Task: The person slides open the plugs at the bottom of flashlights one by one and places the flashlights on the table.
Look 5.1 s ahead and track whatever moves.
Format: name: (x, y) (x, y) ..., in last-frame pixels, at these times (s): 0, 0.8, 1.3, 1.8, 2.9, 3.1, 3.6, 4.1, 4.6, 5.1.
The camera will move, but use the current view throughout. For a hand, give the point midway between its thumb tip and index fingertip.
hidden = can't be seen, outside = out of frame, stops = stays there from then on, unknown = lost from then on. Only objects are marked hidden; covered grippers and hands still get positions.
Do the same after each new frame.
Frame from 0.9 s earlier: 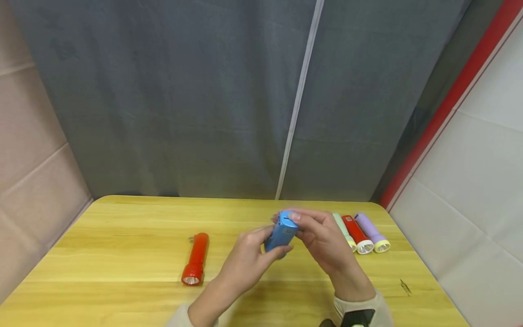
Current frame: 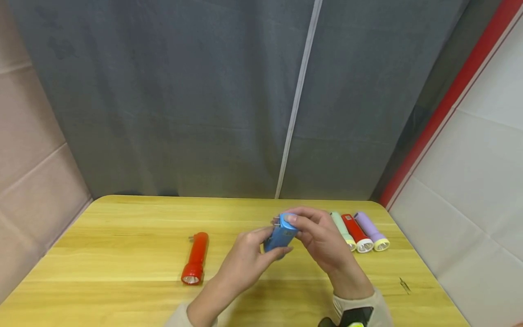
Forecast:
blue flashlight: (281, 234) (279, 232) (280, 235) (281, 237) (280, 234) (273, 237) (258, 241) (245, 250) (238, 253) (232, 252)
left hand: (288, 245) (285, 243) (287, 246) (288, 249) (288, 245) (282, 247) (263, 253) (245, 274) (238, 278) (231, 278)
right hand: (285, 219) (281, 214) (282, 215) (282, 217) (279, 217) (273, 221) (258, 220) (242, 229) (236, 233) (231, 238)

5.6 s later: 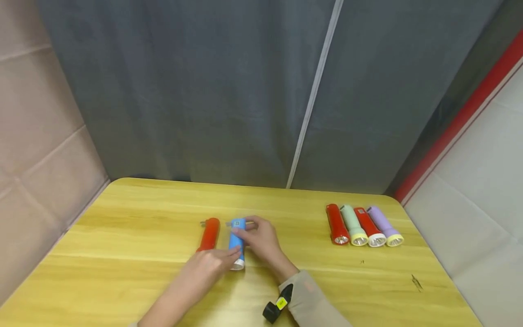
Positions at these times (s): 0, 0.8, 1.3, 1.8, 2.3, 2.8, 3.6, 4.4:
left hand: (234, 261) (226, 261) (224, 260) (224, 261) (230, 262) (231, 264) (268, 260) (316, 251)
right hand: (236, 228) (234, 228) (230, 227) (230, 226) (231, 227) (235, 232) (272, 228) (320, 220)

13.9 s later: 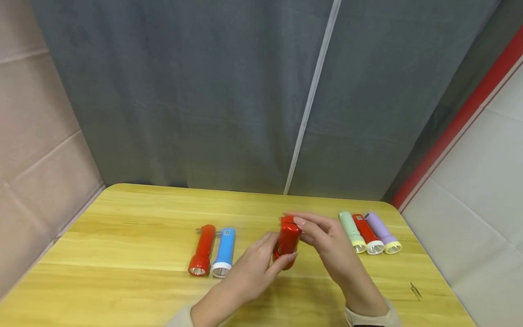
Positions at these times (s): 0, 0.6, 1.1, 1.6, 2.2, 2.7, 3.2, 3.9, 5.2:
all-red flashlight: (287, 241) (288, 243) (287, 244) (288, 245) (287, 244) (288, 245) (289, 248) stops
left hand: (294, 250) (294, 251) (294, 252) (293, 252) (292, 251) (293, 253) (295, 255) (295, 258) (294, 261)
right hand: (291, 218) (292, 220) (291, 222) (289, 222) (290, 221) (290, 224) (293, 227) (295, 230) (294, 232)

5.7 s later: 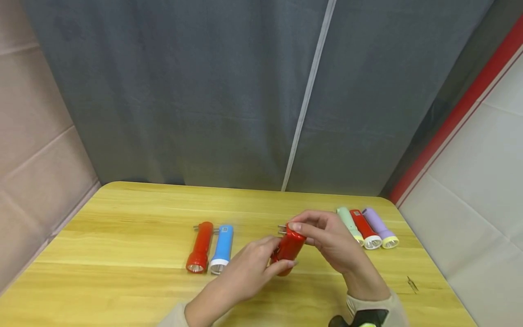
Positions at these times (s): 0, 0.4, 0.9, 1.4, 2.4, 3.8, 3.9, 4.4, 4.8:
all-red flashlight: (288, 247) (288, 247) (284, 241) (283, 238) (271, 244) (256, 248) (255, 248) (253, 249) (252, 250)
left hand: (293, 258) (293, 255) (290, 251) (288, 247) (270, 266) (260, 275) (258, 274) (247, 273) (247, 274)
right hand: (291, 228) (289, 228) (287, 218) (283, 222) (272, 222) (251, 231) (251, 231) (248, 232) (244, 234)

